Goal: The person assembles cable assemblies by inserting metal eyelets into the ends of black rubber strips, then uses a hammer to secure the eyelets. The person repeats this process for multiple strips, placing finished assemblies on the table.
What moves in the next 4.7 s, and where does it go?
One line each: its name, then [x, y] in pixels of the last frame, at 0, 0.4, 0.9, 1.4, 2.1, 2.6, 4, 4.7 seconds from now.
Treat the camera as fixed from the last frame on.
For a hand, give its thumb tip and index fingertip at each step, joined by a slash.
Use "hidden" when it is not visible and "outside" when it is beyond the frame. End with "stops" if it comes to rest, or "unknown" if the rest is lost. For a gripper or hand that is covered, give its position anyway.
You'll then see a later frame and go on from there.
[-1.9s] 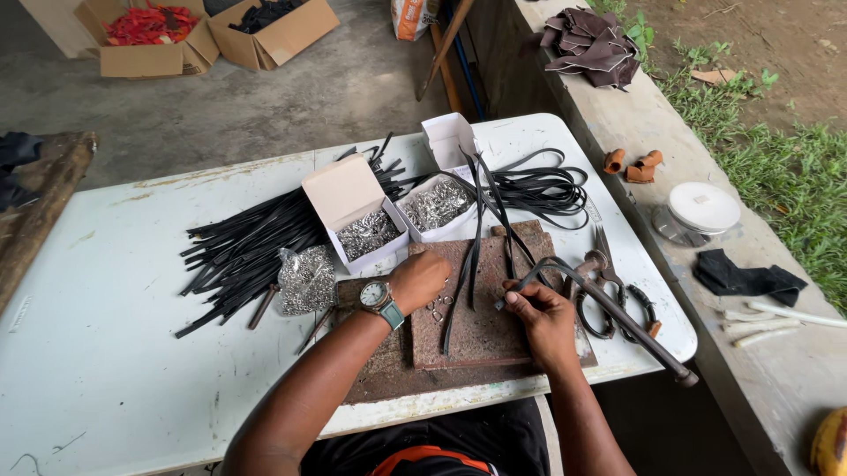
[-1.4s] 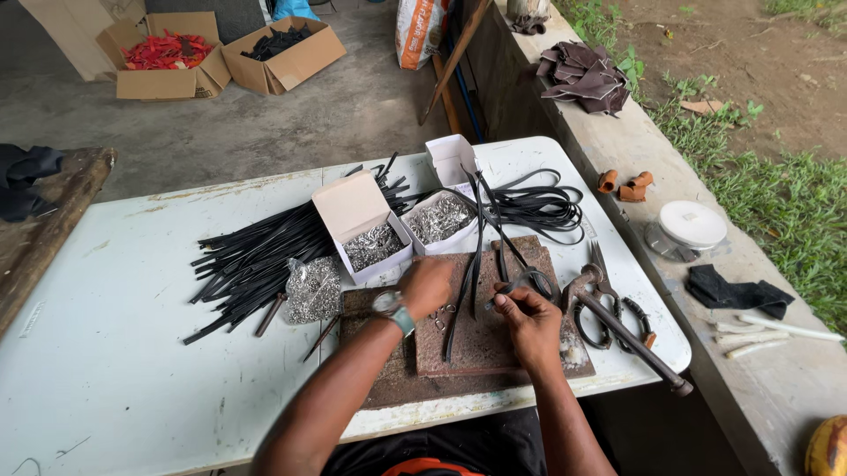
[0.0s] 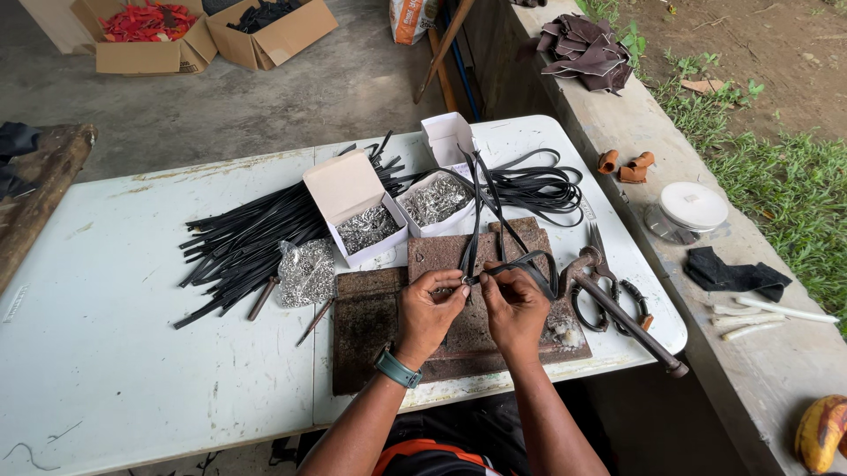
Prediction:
black rubber strip: [536, 260] [541, 268] [530, 287] [513, 296] [506, 295] [499, 287] [506, 272] [532, 260]
small metal ring: [467, 279] [467, 281] [459, 290] [459, 295] [455, 304] [446, 303] [453, 300] [403, 316]
left hand: [466, 291]/[461, 275] [464, 293]/[460, 277] [455, 301]/[451, 287] [459, 305]/[453, 288] [451, 318]/[449, 298] [439, 305]/[439, 301] [451, 309]/[450, 296] [398, 322]/[397, 320]
right hand: [484, 276]/[487, 279] [480, 280]/[481, 273] [471, 293]/[466, 283] [473, 288]/[474, 278] [471, 293]/[467, 283] [467, 289]/[460, 282] [459, 319]/[461, 311] [662, 250]/[660, 246]

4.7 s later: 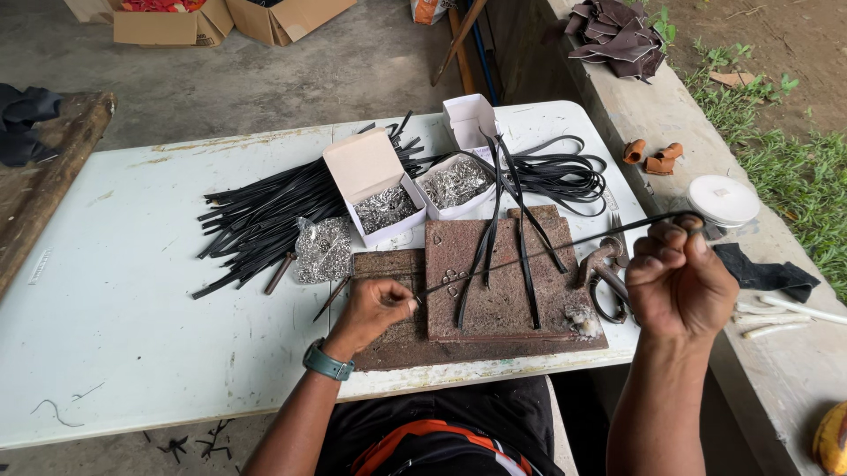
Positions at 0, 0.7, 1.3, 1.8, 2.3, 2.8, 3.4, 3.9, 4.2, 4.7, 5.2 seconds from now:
black rubber strip: [556, 249] [492, 271] [505, 271] [547, 316] [530, 306] [484, 317] [451, 299] [424, 304] [420, 304] [429, 308] [389, 311]
small metal ring: [418, 300] [468, 316] [476, 327] [477, 330] [481, 332] [419, 329] hidden hidden hidden hidden hidden
left hand: [414, 306]/[412, 305] [462, 324]/[462, 319] [472, 339]/[474, 319] [474, 339]/[467, 330] [482, 346]/[479, 339] [417, 337]/[416, 330] [388, 331]/[394, 329] [390, 336]/[393, 329] [389, 322]/[386, 311] stops
right hand: [697, 243]/[695, 238] [477, 333]/[475, 323] [483, 334]/[489, 324] [490, 335]/[509, 321] [487, 336]/[505, 316] [535, 325]/[531, 309] [465, 231]/[466, 222] [404, 193]/[412, 204] [394, 182]/[410, 203] [389, 270]/[395, 274] [398, 305]/[405, 305]

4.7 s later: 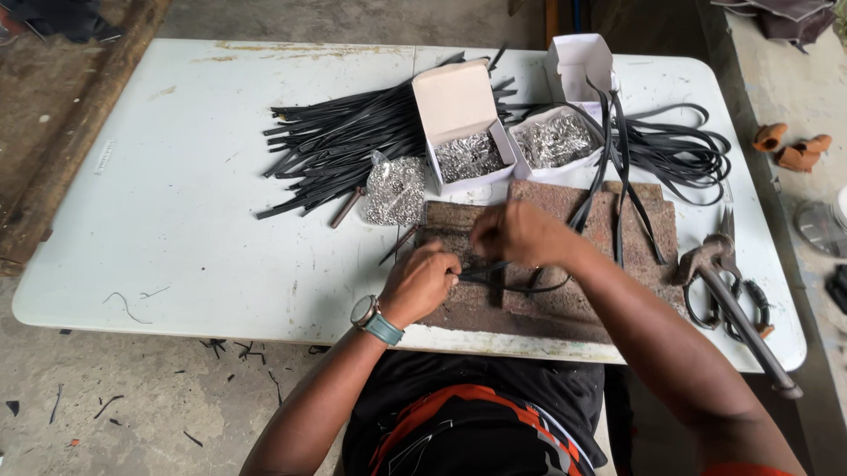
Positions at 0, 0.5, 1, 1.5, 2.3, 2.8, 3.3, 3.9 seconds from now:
black rubber strip: [503, 282] [457, 276] [535, 241] [542, 240] [543, 234] [482, 274] [541, 243] [539, 234]
left hand: [454, 281]/[452, 276] [451, 283]/[453, 270] [451, 275]/[450, 271] [458, 282]/[453, 277] [458, 282]/[455, 273] [452, 296]/[459, 281] stops
right hand: [471, 235]/[476, 240] [468, 271]/[474, 271] [478, 265]/[482, 267] [469, 273]/[471, 273] [469, 262]/[475, 267] [472, 263]/[466, 260] [468, 275]/[460, 256] [467, 269]/[453, 249]

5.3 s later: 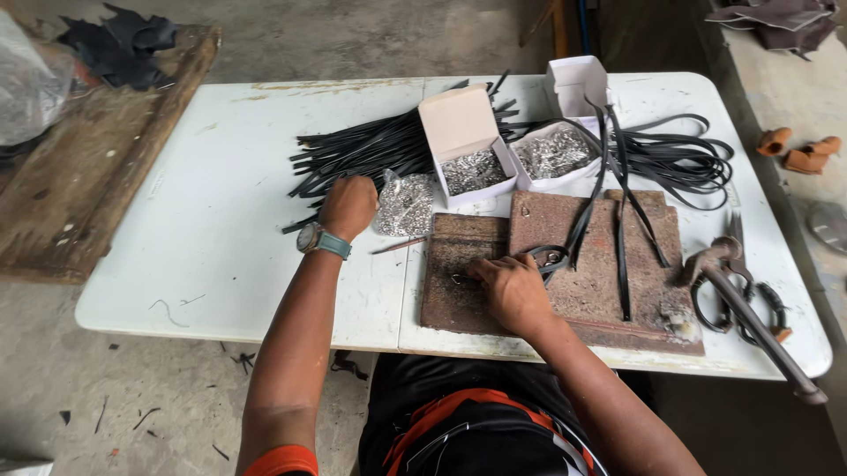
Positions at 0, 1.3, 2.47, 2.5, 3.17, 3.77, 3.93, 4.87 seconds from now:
black rubber strip: [545, 258] [517, 268] [515, 268] [504, 271] [509, 272] [509, 272] [509, 272] [516, 284]
small metal ring: [458, 278] hidden hidden hidden [451, 284] [451, 284] [451, 284] [481, 274]
metal setting punch: hidden [450, 258] [459, 268] [459, 269] [435, 260] [456, 215] stops
rusty metal hammer: [744, 315] [744, 315] [566, 230] [517, 250] [636, 244] [698, 300] [692, 298] [707, 322]
left hand: [374, 199]/[373, 201] [459, 269]/[458, 263] [465, 278]/[461, 265] [465, 279]/[462, 265] [449, 264]/[443, 255] [440, 214]/[441, 214] [445, 223]/[445, 219] [487, 286]/[488, 269]
right hand: [493, 282]/[476, 272] [699, 274]/[734, 253] [582, 241]/[575, 226] [540, 257]/[537, 229] [635, 268]/[646, 245] [694, 319]/[701, 291] [694, 319]/[700, 289] [494, 297]/[495, 270]

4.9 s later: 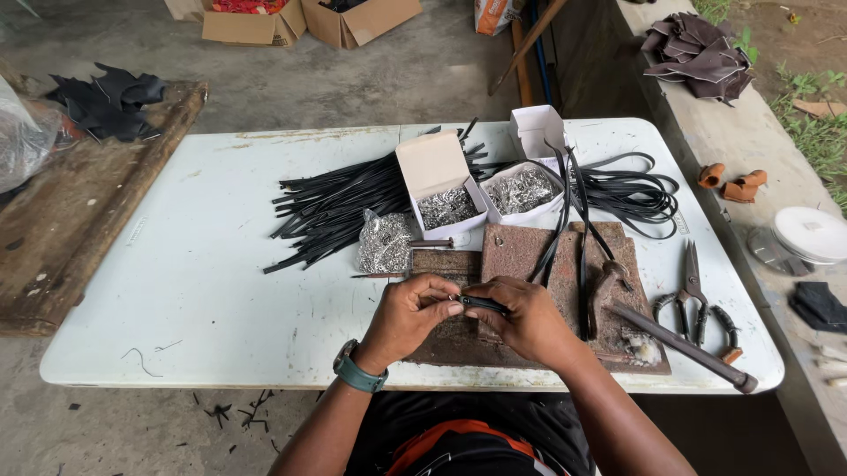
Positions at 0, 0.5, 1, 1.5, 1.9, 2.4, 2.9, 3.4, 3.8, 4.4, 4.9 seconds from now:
black rubber strip: [487, 304] [496, 299] [507, 291] [522, 311] [518, 320] [530, 313] [512, 338] [519, 334] [518, 327] [522, 328] [622, 164]
small metal ring: [457, 299] [468, 293] [476, 286] [488, 307] [491, 320] [504, 313] [488, 337] [492, 336] [486, 326] hidden hidden
left hand: [459, 307]/[460, 291] [470, 308]/[471, 282] [478, 306]/[478, 279] [493, 324]/[495, 298] [492, 327]/[495, 306] [492, 324]/[497, 315] [484, 347]/[473, 351] [482, 346]/[465, 359] [490, 335]/[491, 313] [505, 329]/[504, 313] [461, 307]/[452, 287]
right hand: [466, 316]/[466, 291] [478, 310]/[474, 289] [489, 305]/[486, 290] [505, 323]/[502, 303] [506, 331]/[504, 310] [514, 324]/[512, 309] [500, 347]/[501, 334] [506, 344]/[504, 334] [503, 336]/[499, 318] [555, 344]/[551, 345] [643, 168]/[641, 167]

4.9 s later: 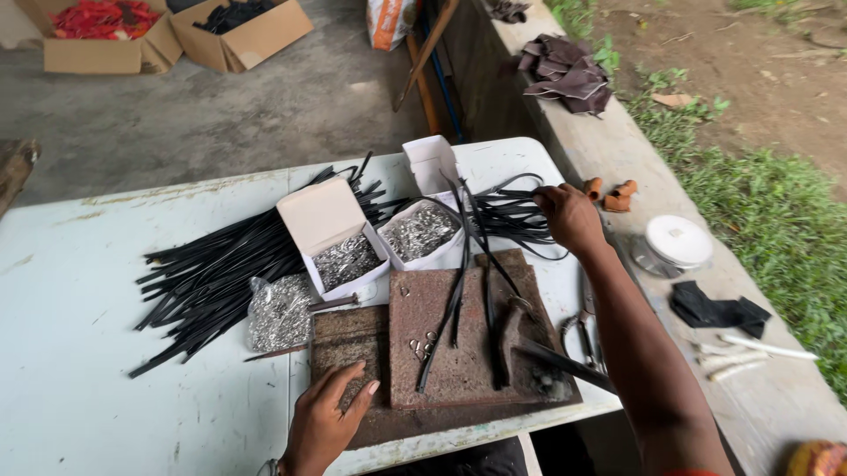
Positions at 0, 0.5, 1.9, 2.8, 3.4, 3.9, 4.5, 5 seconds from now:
black rubber strip: [519, 201] [483, 203] hidden hidden hidden hidden hidden hidden
clear plastic bag of eyelets: [281, 313] [281, 313] [408, 267] [598, 283] [573, 286] stops
scissors with wrapped handles: [584, 321] [584, 321] [599, 309] [614, 313] [603, 319] stops
left hand: [374, 385]/[363, 362] [349, 387]/[342, 369] [390, 269]/[392, 262] [596, 291]/[592, 276] [515, 418]/[513, 377] [507, 447]/[520, 399] [469, 403]/[467, 379] [420, 365]/[407, 362]
right hand: [538, 203]/[537, 201] [474, 228]/[476, 218] [595, 332]/[602, 289] [612, 330]/[620, 301] [652, 356]/[627, 362] [656, 375]/[634, 375] [632, 342]/[641, 336] [577, 275]/[578, 271]

